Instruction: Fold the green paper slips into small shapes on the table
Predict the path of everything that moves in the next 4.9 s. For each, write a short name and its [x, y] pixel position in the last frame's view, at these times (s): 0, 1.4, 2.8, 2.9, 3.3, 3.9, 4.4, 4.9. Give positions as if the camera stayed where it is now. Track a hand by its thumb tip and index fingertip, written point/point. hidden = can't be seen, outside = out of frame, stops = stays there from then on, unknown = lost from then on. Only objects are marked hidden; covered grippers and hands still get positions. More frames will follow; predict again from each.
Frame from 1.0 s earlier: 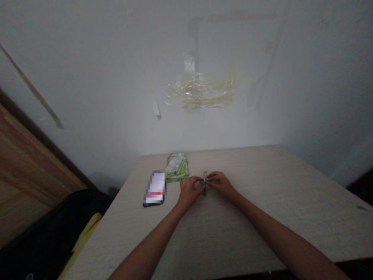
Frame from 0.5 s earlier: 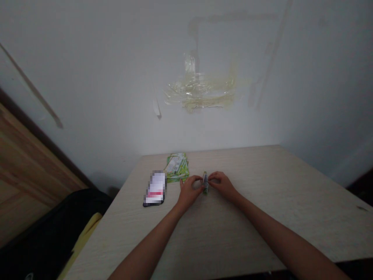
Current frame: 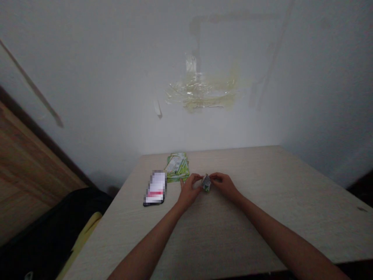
left hand: [202, 186]/[202, 179] [206, 187]/[201, 183] [201, 187]/[200, 186] [202, 187]/[200, 186] [203, 189]/[200, 186] [205, 189]/[201, 185] [206, 190]/[204, 186] [205, 190]/[201, 184]

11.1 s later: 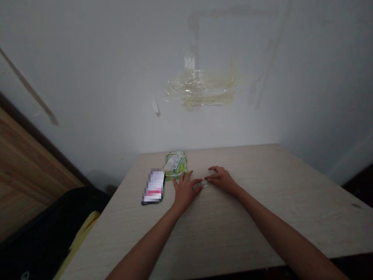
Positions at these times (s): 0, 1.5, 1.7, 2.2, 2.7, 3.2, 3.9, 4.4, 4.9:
right hand: [209, 180]/[206, 177] [208, 185]/[207, 185] [208, 186]/[207, 185] [208, 185]/[206, 184] [208, 183]/[205, 181] [208, 183]/[206, 182] [209, 183]/[206, 182] [208, 180]/[204, 178] [209, 179]/[206, 178]

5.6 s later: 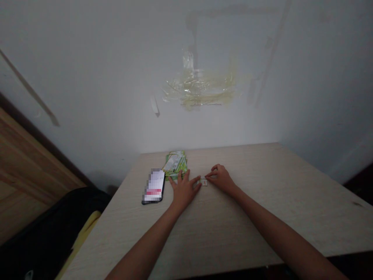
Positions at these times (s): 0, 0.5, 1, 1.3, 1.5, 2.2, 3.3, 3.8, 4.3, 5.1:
left hand: [201, 184]/[200, 177] [201, 184]/[200, 177] [200, 184]/[200, 180] [202, 187]/[203, 185] [202, 188]/[202, 186] [204, 187]/[202, 186] [204, 187]/[203, 183] [203, 187]/[202, 181] [203, 187]/[202, 178] [202, 186]/[202, 181]

